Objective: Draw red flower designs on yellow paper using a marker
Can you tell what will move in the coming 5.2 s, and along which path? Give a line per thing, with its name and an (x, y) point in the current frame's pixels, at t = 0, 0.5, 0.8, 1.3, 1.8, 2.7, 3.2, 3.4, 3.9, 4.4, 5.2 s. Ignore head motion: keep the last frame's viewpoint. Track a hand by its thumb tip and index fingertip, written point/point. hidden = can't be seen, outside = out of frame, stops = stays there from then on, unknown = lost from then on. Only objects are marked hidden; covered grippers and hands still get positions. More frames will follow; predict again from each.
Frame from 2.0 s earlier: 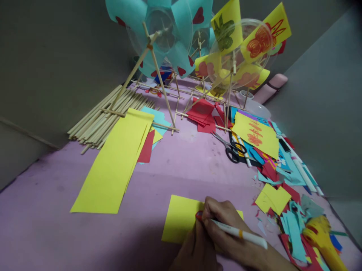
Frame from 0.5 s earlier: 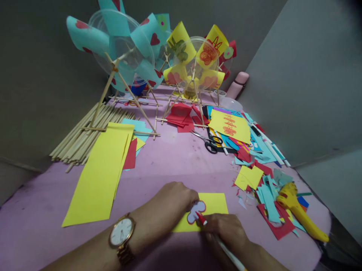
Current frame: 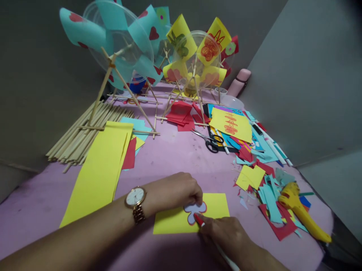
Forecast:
white marker with red tip: (223, 246) (222, 244) (221, 231) (215, 231) (214, 232) (216, 237) (217, 239) (218, 240) (220, 241) (222, 239) (224, 234)
left hand: (192, 200)/(201, 207) (194, 206)/(200, 213) (191, 203)/(193, 212) (191, 202)/(191, 212) (190, 202)/(192, 213) (191, 205)/(197, 211) stops

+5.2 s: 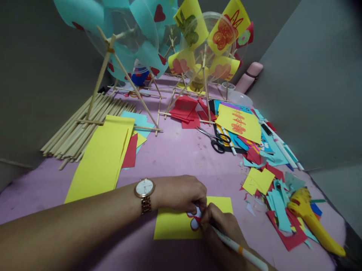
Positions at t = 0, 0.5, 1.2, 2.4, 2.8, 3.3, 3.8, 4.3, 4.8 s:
white marker with red tip: (231, 243) (231, 243) (232, 247) (231, 252) (231, 253) (232, 255) (234, 255) (234, 260) (240, 259)
left hand: (193, 210)/(199, 217) (193, 211)/(200, 217) (194, 211)/(200, 218) (195, 215)/(202, 217) (196, 214)/(203, 217) (196, 215)/(205, 219) (196, 215)/(205, 220) (195, 221)/(206, 219) (194, 221)/(207, 219)
right hand: (205, 222)/(204, 229) (206, 223)/(207, 229) (204, 225)/(204, 230) (204, 228)/(205, 236) (202, 226)/(205, 237) (206, 233)/(205, 242) (206, 234)/(207, 245) (207, 236)/(208, 244) (209, 237)/(213, 248)

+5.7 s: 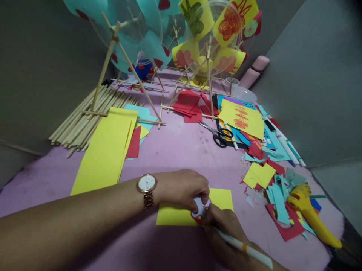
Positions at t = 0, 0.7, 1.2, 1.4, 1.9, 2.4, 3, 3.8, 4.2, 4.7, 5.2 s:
white marker with red tip: (235, 242) (237, 236) (239, 233) (243, 223) (238, 232) (236, 234) (244, 225) (240, 236) (238, 236) (240, 237) (244, 237)
right hand: (209, 224)/(212, 232) (209, 220)/(215, 228) (211, 220)/(215, 226) (216, 213)/(220, 221) (214, 223)/(216, 228) (211, 220)/(213, 227) (217, 214)/(220, 220) (215, 223)/(216, 230) (213, 220)/(215, 228) (214, 222)/(217, 229) (217, 223)/(218, 229)

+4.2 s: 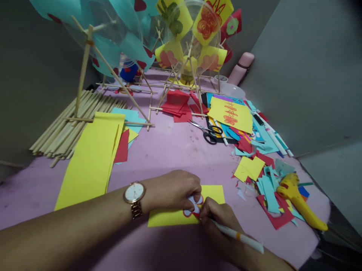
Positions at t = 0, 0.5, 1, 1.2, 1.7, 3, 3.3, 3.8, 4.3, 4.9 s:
white marker with red tip: (228, 231) (230, 232) (234, 231) (235, 237) (234, 240) (232, 240) (232, 242) (234, 241) (251, 224) (241, 208)
left hand: (189, 210)/(196, 206) (190, 209)/(198, 206) (190, 210)/(198, 205) (191, 209)/(198, 205) (191, 209)/(199, 206) (191, 209)/(198, 205) (191, 210)/(199, 206) (191, 210)/(199, 205) (194, 207)/(197, 206) (188, 197)/(187, 197)
right hand: (205, 218)/(206, 225) (206, 219)/(208, 226) (208, 220)/(210, 226) (206, 223)/(206, 226) (211, 226)/(208, 234) (209, 224)/(209, 233) (209, 225)/(210, 234) (213, 229)/(213, 237) (221, 208)/(223, 213) (221, 189)/(216, 190)

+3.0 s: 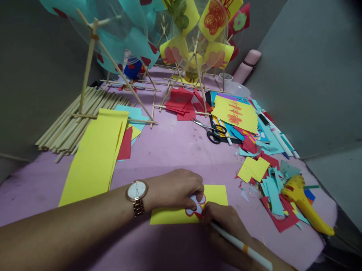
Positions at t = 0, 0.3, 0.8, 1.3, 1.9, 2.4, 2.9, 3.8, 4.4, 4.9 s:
white marker with red tip: (235, 241) (234, 243) (236, 242) (254, 225) (245, 209) (243, 211) (235, 234) (237, 222) (218, 239) (221, 248)
white flower-shaped paper template: (196, 205) (195, 205) (195, 205) (195, 203) (196, 200) (176, 151) stops
left hand: (193, 207)/(200, 204) (193, 209)/(201, 206) (192, 209)/(201, 204) (196, 206)/(199, 206) (190, 196)/(189, 196) (172, 157)/(171, 144) (170, 215)/(180, 191) (177, 219)/(176, 198) unknown
right hand: (211, 223)/(211, 233) (211, 225)/(212, 234) (214, 229)/(214, 237) (223, 209)/(226, 213) (224, 189)/(219, 190) (225, 192)/(221, 191) (229, 220)/(220, 216) (218, 202)/(216, 202) (208, 233)/(209, 237) (203, 230)/(201, 234)

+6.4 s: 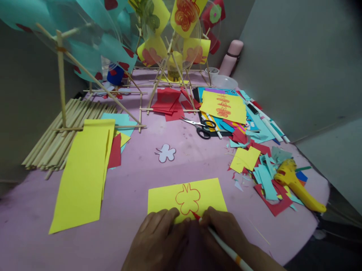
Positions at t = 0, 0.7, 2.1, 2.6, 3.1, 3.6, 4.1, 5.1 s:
white marker with red tip: (223, 245) (227, 245) (234, 240) (226, 235) (225, 233) (227, 236) (230, 239) (225, 234)
left hand: (182, 234)/(188, 224) (182, 236)/(187, 226) (181, 234)/(188, 223) (193, 244)/(193, 220) (192, 242)/(193, 219) (193, 241)/(194, 220) stops
right hand: (202, 230)/(201, 233) (206, 228)/(205, 230) (213, 221)/(212, 224) (206, 218)/(206, 219) (205, 216)/(206, 219) (206, 220)/(207, 221) (209, 221)/(209, 223) (208, 216)/(206, 218)

